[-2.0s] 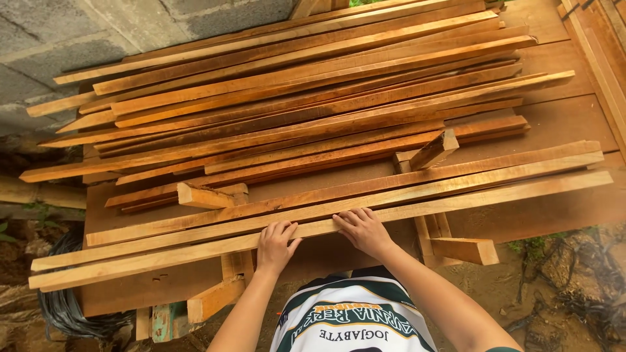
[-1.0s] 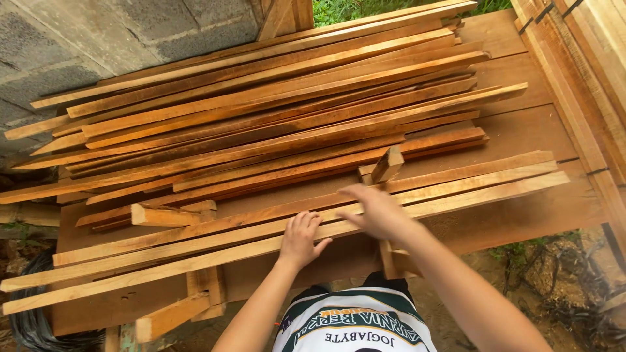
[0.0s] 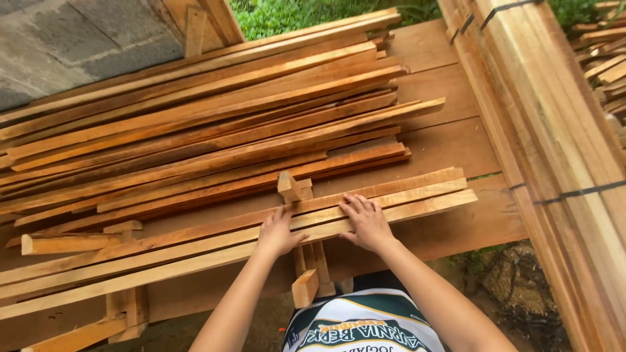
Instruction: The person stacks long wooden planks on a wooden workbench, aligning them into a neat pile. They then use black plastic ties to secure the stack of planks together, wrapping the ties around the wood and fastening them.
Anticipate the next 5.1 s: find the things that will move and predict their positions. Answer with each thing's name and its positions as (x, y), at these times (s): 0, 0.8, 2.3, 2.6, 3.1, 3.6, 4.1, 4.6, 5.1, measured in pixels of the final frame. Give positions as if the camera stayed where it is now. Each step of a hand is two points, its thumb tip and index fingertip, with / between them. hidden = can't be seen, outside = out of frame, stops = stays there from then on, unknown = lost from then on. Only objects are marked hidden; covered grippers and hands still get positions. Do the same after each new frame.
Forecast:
stack of long wooden planks: (217, 244) (243, 230) (221, 246) (219, 246) (211, 251) (197, 248) (194, 247) (188, 244) (194, 238)
left hand: (304, 236)/(292, 213) (386, 232)/(387, 190) (331, 236)/(323, 219) (272, 260)/(257, 219) (263, 266)/(255, 229) (187, 279)/(173, 236) (166, 276)/(162, 231) (153, 276)/(157, 282) (136, 250)/(169, 254)
right hand: (344, 237)/(339, 203) (465, 175)/(451, 183) (353, 224)/(352, 209) (324, 240)/(323, 220) (323, 242)/(323, 225) (224, 240)/(230, 220) (204, 270)/(191, 224) (199, 265)/(204, 265) (242, 229)/(246, 229)

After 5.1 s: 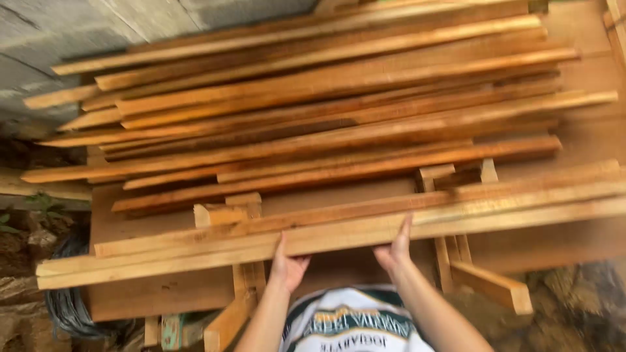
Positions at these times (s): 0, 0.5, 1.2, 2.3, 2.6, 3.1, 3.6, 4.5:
stack of long wooden planks: (347, 224) (341, 231) (339, 230) (332, 236) (323, 235) (302, 229) (284, 230) (278, 236)
left hand: (281, 234)/(298, 238) (295, 236)/(307, 231) (297, 235)/(317, 232) (302, 238)/(319, 242) (297, 319)/(307, 314) (150, 276)/(186, 259) (170, 272)/(196, 251) (170, 264)/(190, 271)
right hand: (413, 216)/(389, 215) (331, 235)/(333, 233) (316, 225)/(338, 218) (318, 255)/(322, 206) (317, 249)/(311, 230) (175, 246)/(198, 229) (164, 247)/(202, 235) (159, 237)/(202, 232)

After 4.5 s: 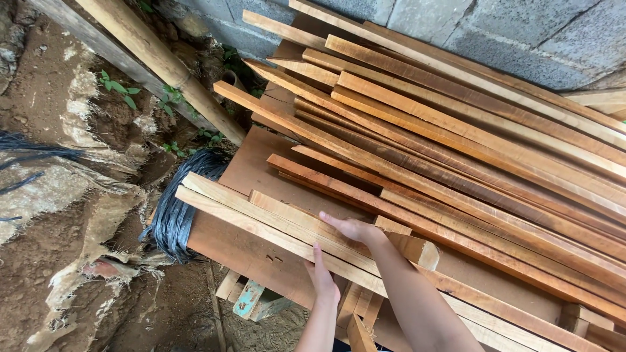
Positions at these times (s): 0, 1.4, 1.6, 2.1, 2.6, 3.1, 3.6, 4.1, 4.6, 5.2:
stack of long wooden planks: (455, 306) (453, 303) (455, 299) (461, 301) (481, 314) (474, 317) (513, 336) outside outside outside
left hand: (316, 245)/(308, 254) (309, 254)/(328, 244) (312, 254)/(324, 247) (305, 258)/(301, 253) (401, 287)/(382, 264) (472, 347)/(474, 291) outside/(501, 305) outside outside outside
right hand: (324, 216)/(338, 225) (324, 220)/(335, 230) (322, 214)/(333, 228) (330, 239)/(341, 217) (403, 293)/(398, 268) (523, 340)/(524, 316) outside outside outside outside

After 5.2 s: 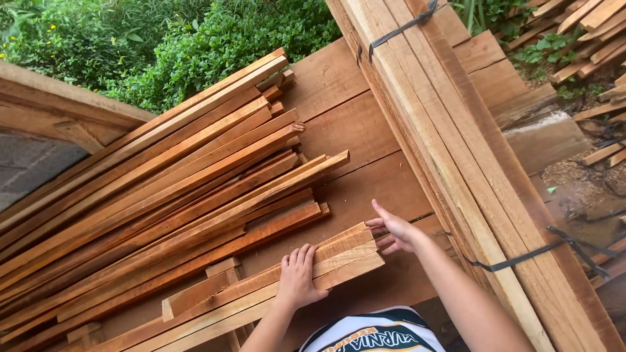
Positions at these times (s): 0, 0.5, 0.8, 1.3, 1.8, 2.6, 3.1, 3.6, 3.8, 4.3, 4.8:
stack of long wooden planks: (161, 340) (159, 335) (160, 340) (160, 338) (160, 340) (153, 341) (180, 326) (181, 327) (171, 337) (190, 322) (202, 330)
left hand: (325, 289)/(313, 246) (324, 288)/(311, 246) (326, 289)/(314, 247) (328, 287)/(315, 244) (331, 287)/(317, 245) (271, 311)/(270, 273) outside/(176, 308) outside/(157, 331) outside outside/(124, 347) outside
right hand: (375, 203)/(366, 225) (374, 196)/(364, 225) (369, 197)/(350, 237) (368, 197)/(348, 233) (362, 200)/(343, 236) (265, 305)/(260, 285) (252, 330)/(237, 284) outside/(206, 316) outside outside/(133, 333) outside/(133, 340)

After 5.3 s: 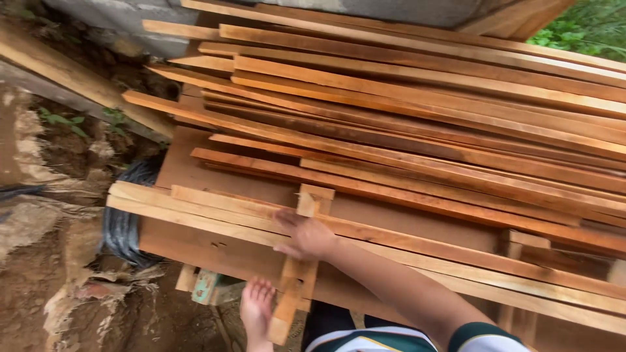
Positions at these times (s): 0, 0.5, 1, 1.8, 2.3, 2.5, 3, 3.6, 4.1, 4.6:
stack of long wooden planks: (401, 257) (403, 250) (392, 249) (397, 248) (400, 253) (400, 253) (411, 259) (430, 262) (403, 270) (363, 262)
left hand: (249, 284)/(255, 277) (240, 223)/(262, 223) (227, 217)/(243, 223) (220, 212)/(242, 219) (241, 224)/(213, 222) (296, 240)/(293, 224) (402, 286)/(412, 229) (401, 276)/(414, 229) (327, 243)/(324, 230) (271, 244)/(262, 217)
right hand: (277, 251)/(276, 219) (237, 194)/(271, 203) (226, 188)/(264, 196) (223, 186)/(253, 198) (260, 216)/(263, 210) (340, 265)/(338, 273) (471, 276)/(447, 263) (480, 272)/(449, 263) (338, 277)/(343, 261) (284, 240)/(288, 212)

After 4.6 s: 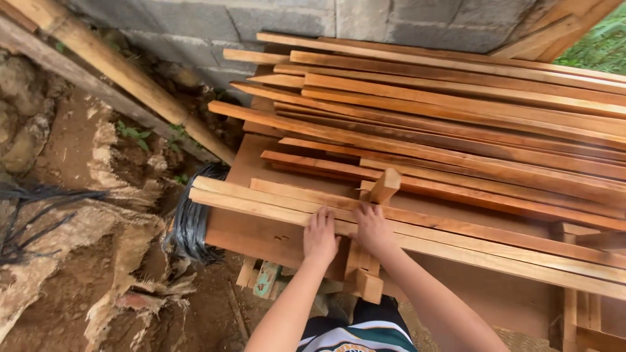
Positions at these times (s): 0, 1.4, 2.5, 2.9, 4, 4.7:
stack of long wooden planks: (460, 244) (446, 233) stops
black plastic tie: hidden (206, 215) (196, 187) (280, 171) (344, 247) (341, 258)
left hand: (339, 240)/(332, 213) (198, 214)/(202, 206) (201, 188)/(214, 186) (292, 212)/(303, 216) (285, 220)/(292, 225) (304, 262)/(317, 259)
right hand: (350, 236)/(355, 211) (206, 209)/(217, 206) (209, 231)/(212, 229) (270, 169)/(270, 161) (302, 182)/(307, 180) (338, 236)/(332, 230)

